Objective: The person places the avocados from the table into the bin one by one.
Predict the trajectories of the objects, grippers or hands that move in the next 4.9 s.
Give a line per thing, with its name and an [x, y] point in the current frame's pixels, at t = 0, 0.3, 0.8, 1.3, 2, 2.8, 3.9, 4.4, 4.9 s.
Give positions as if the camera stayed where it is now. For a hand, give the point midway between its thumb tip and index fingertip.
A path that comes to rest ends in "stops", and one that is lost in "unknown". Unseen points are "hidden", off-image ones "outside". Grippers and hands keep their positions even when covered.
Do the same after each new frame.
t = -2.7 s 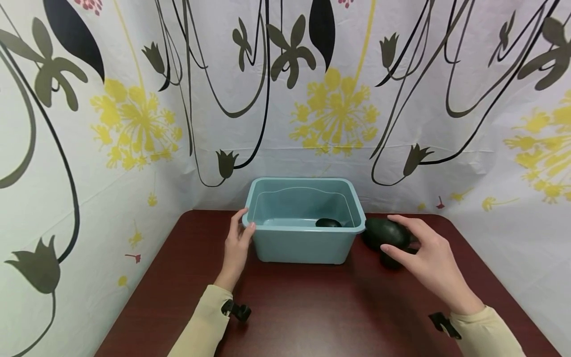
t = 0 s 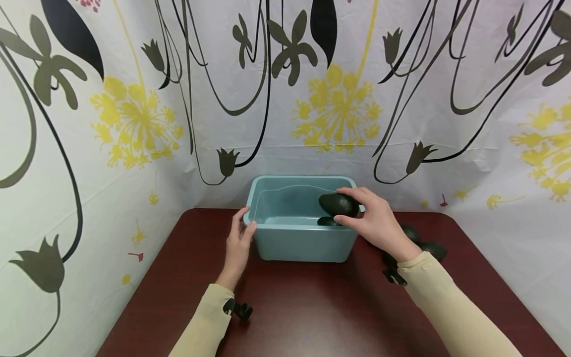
dark green avocado: [339, 205] [335, 208] [329, 211] [327, 212] hidden hidden hidden hidden hidden
right hand: [341, 205] [336, 208] [330, 211] [328, 211] [328, 212] [335, 214] [371, 216] [386, 220] [394, 231]

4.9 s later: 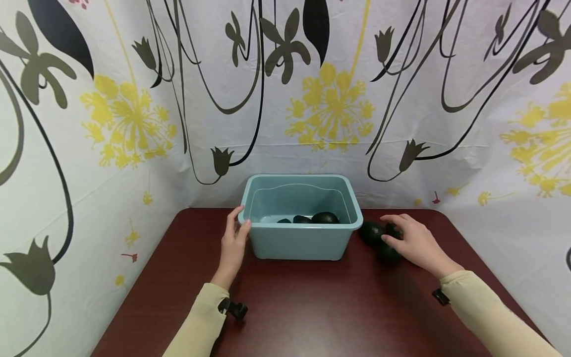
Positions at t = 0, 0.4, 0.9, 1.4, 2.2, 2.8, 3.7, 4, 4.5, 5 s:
right hand: [387, 228] [389, 240] [389, 246] [391, 249] [388, 253] [385, 253] [385, 253] [385, 251] [385, 245] [384, 242]

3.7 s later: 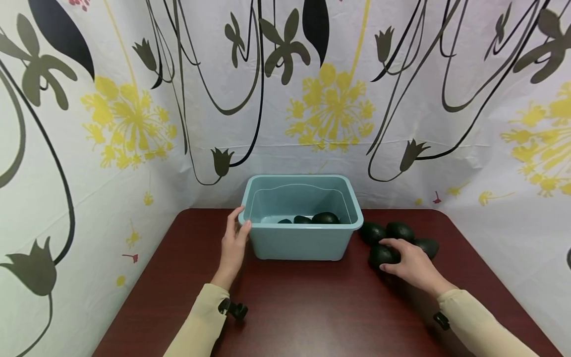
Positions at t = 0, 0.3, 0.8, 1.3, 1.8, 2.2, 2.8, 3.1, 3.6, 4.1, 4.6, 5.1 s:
dark green avocado: [384, 257] [385, 254] [387, 248] [387, 245] [387, 241] [387, 236] [388, 228] [385, 222] [372, 210] [355, 206] [341, 205] [334, 206]
right hand: [385, 253] [385, 251] [386, 246] [384, 242] [384, 239] [387, 235] [389, 226] [386, 220] [374, 209] [356, 204] [342, 204] [334, 204]

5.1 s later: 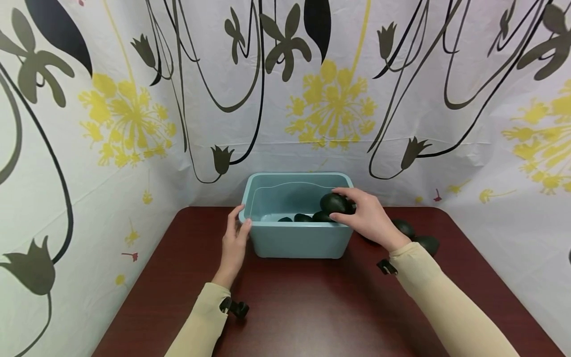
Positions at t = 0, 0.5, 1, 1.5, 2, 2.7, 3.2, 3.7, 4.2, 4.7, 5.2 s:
right hand: [336, 203] [333, 201] [331, 202] [335, 203] [343, 203] [364, 201] [378, 201] [399, 206] [413, 224] [417, 237] [424, 242]

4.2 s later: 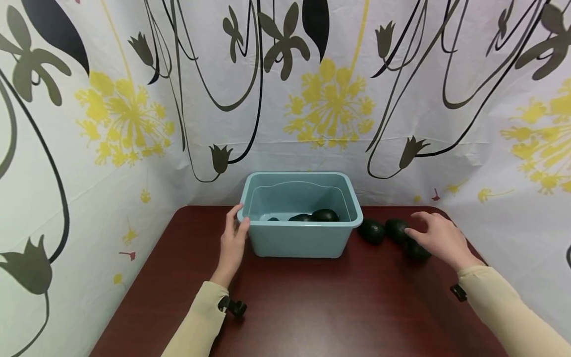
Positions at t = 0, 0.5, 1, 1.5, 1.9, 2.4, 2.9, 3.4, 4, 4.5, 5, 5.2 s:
dark green avocado: [418, 249] [420, 247] [423, 246] [427, 246] [429, 245] [431, 246] [434, 246] [437, 245] [435, 243] [427, 242] [419, 241] [416, 240]
right hand: [411, 223] [415, 236] [422, 241] [428, 245] [427, 245] [432, 244] [433, 244] [435, 242] [431, 238] [422, 236] [413, 233] [409, 232]

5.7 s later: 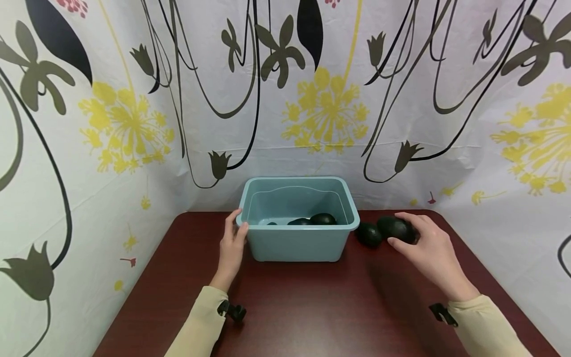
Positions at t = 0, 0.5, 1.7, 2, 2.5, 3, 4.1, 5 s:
dark green avocado: [396, 229] [389, 222] [367, 213] [361, 210] [349, 207] [340, 207] [329, 209] hidden
right hand: [397, 227] [388, 221] [369, 211] [363, 209] [350, 206] [341, 207] [330, 207] [331, 208]

